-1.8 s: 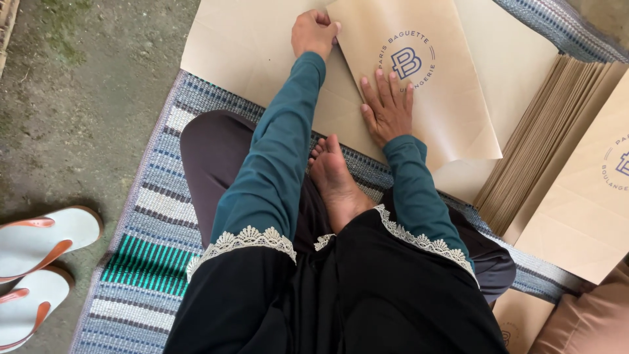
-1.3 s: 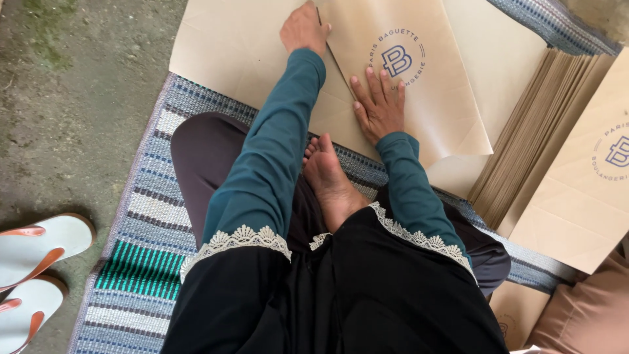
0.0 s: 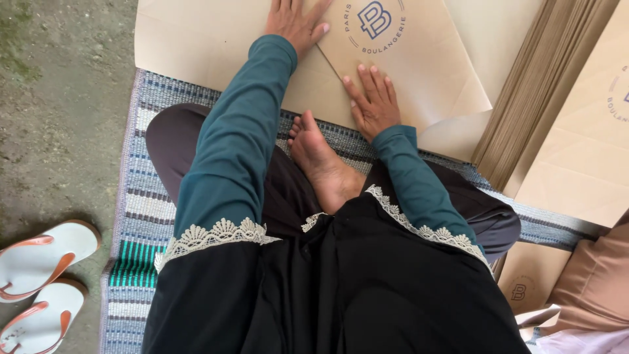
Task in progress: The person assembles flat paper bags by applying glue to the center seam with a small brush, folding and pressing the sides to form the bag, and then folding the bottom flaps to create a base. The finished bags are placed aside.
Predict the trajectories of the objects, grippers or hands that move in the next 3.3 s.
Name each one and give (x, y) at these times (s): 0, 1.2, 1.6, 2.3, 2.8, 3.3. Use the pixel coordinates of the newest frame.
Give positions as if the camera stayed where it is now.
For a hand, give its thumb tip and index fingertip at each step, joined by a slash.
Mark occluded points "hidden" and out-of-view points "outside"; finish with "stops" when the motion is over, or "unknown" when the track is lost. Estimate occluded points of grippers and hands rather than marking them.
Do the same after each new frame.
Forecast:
folded brown paper bag with logo: (390, 41) (389, 43) (361, 63) (362, 60) (361, 56) (354, 56)
left hand: (327, 23)/outside (343, 30)/outside (323, 61)/(289, 29) (293, 23)/outside (296, 23)/outside (358, 7)/outside
right hand: (353, 102)/(345, 78) (387, 147)/(376, 129) (384, 154)/(374, 139) (381, 85)/(382, 61) (369, 30)/outside (363, 31)/outside

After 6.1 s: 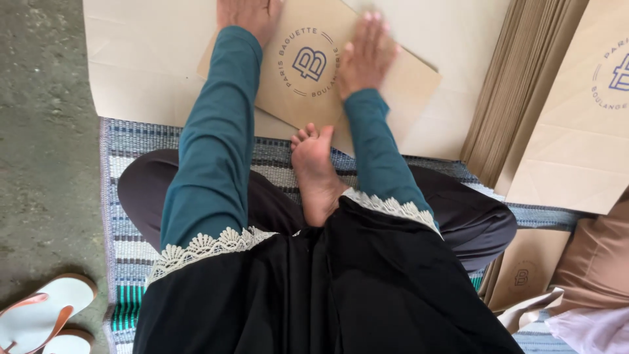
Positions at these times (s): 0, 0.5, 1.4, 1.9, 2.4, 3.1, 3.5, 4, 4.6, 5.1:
folded brown paper bag with logo: (324, 71) (323, 65) (329, 67) (327, 63) (304, 96) (506, 84) (628, 113) (587, 93) (580, 91) (611, 79)
right hand: (349, 44)/(368, 14) (362, 50)/(378, 22) (396, 135)/(411, 123) (392, 139)/(413, 130) (382, 178)/(388, 157) (542, 220)/(568, 204) (611, 216)/outside (556, 181)/(582, 194) (539, 173)/(561, 181) (569, 169)/(598, 166)

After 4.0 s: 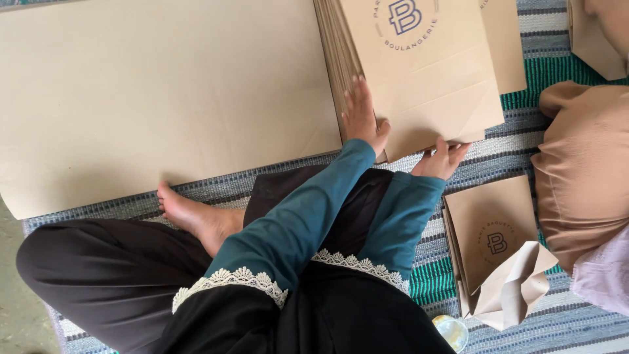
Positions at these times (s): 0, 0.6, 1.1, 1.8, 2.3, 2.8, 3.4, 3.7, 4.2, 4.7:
folded brown paper bag with logo: (415, 47) (420, 48) (413, 32) stops
large brown paper sheet with logos: (167, 88) (167, 88) (167, 88) (167, 88) (131, 121) (180, 119) (77, 178) (79, 168) (75, 126) (10, 193)
left hand: (385, 124)/(361, 80) (387, 128)/(361, 82) (324, 143)/(309, 110) (251, 163)/(247, 141) (247, 164)/(245, 142) (217, 165)/(195, 139) (70, 217)/(31, 217) (75, 206)/(40, 202) (82, 155)/(44, 145) (45, 218)/outside
right hand: (439, 134)/(476, 137) (434, 133)/(466, 132) (405, 120)/(421, 107) (327, 130)/(341, 110) (327, 125)/(334, 126) (243, 194)/(248, 194) (176, 158)/(170, 126) (145, 127)/(148, 93) (103, 149)/(113, 86) (138, 193)/(102, 131)

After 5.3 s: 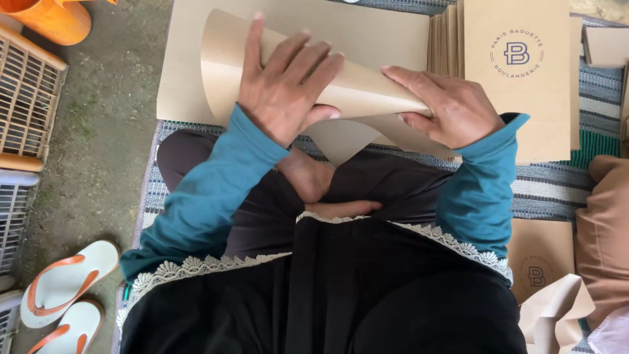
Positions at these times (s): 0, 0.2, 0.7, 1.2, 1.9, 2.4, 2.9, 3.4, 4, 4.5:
large brown paper sheet with logos: (339, 93) (344, 99) (332, 108) (333, 115) (318, 116) (305, 109) (298, 106) (294, 105) (298, 107) (318, 110)
left hand: (329, 120)/(337, 55) (323, 113)/(321, 72) (328, 127)/(309, 97) (323, 108)/(310, 116) (298, 98)/(291, 109) (280, 89)/(277, 105) (275, 91)/(265, 98) (270, 92)/(261, 95) (279, 100)/(266, 101) (307, 99)/(298, 105)
right hand: (406, 115)/(390, 68) (378, 130)/(382, 75) (338, 114)/(349, 98) (345, 119)/(357, 112) (372, 129)/(378, 115) (384, 126)/(391, 116) (398, 123)/(410, 110) (417, 127)/(420, 118) (403, 111)/(403, 118) (349, 113)/(357, 99)

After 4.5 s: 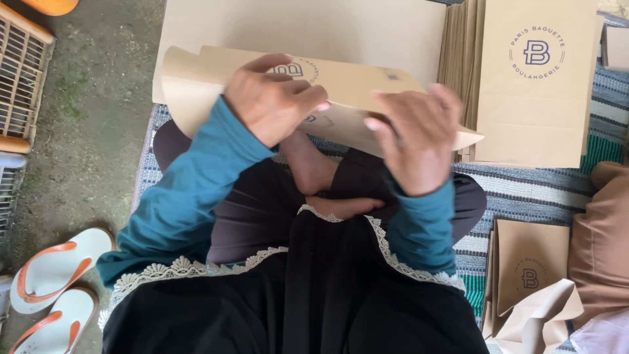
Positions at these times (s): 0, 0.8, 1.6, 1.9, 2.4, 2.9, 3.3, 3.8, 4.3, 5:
large brown paper sheet with logos: (329, 103) (329, 106) (323, 103) (325, 100) (324, 105) (313, 109) (314, 111) (305, 111) (311, 107) (297, 66)
left hand: (324, 95)/(314, 101) (321, 97)/(310, 103) (303, 103)/(295, 87) (283, 93)/(278, 81) (293, 91)/(280, 88) (294, 92)/(291, 79) (295, 87)/(299, 82) (281, 72)/(280, 83) (278, 50)/(280, 65) (100, 44)/outside
right hand: (369, 114)/(379, 99) (468, 111)/(465, 113) (367, 106)/(366, 110) (386, 102)/(384, 108) (368, 110)/(372, 92) (327, 95)/(329, 95) (329, 97)/(333, 96) (312, 90)/(319, 94) (359, 109)/(367, 111) (458, 88)/(453, 91)

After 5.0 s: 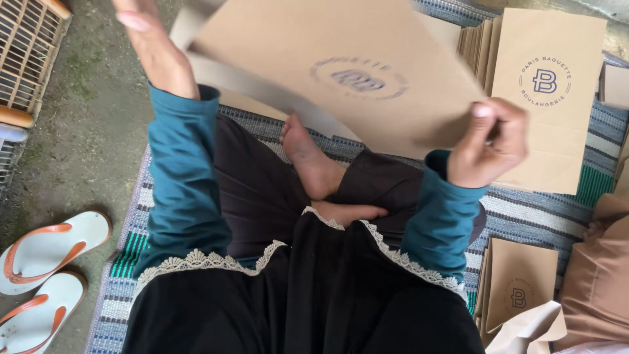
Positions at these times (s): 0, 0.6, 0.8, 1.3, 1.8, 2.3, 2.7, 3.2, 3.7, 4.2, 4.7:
large brown paper sheet with logos: (329, 69) (388, 71) (390, 64) (319, 66) (329, 75) (355, 88) (354, 94) (364, 101) (361, 103) stops
left hand: (139, 25)/outside (266, 77)/(258, 70) (260, 78)/(256, 75) (242, 81)/(239, 86) (272, 103)/(258, 91) (287, 99)/(275, 73) (312, 123)/(338, 80) (326, 125)/(341, 100) (330, 133)/(339, 114) (338, 137)/(334, 128) (341, 137)/(341, 128)
right hand: (486, 106)/(479, 109) (534, 80)/(524, 91) (523, 73)/(514, 79) (400, 74)/(420, 54) (307, 173)/(308, 135) (382, 135)/(382, 130) (389, 138)/(390, 133) (418, 137)/(438, 128) (359, 144)/(374, 128) (357, 146)/(368, 132) (351, 132)/(353, 131)

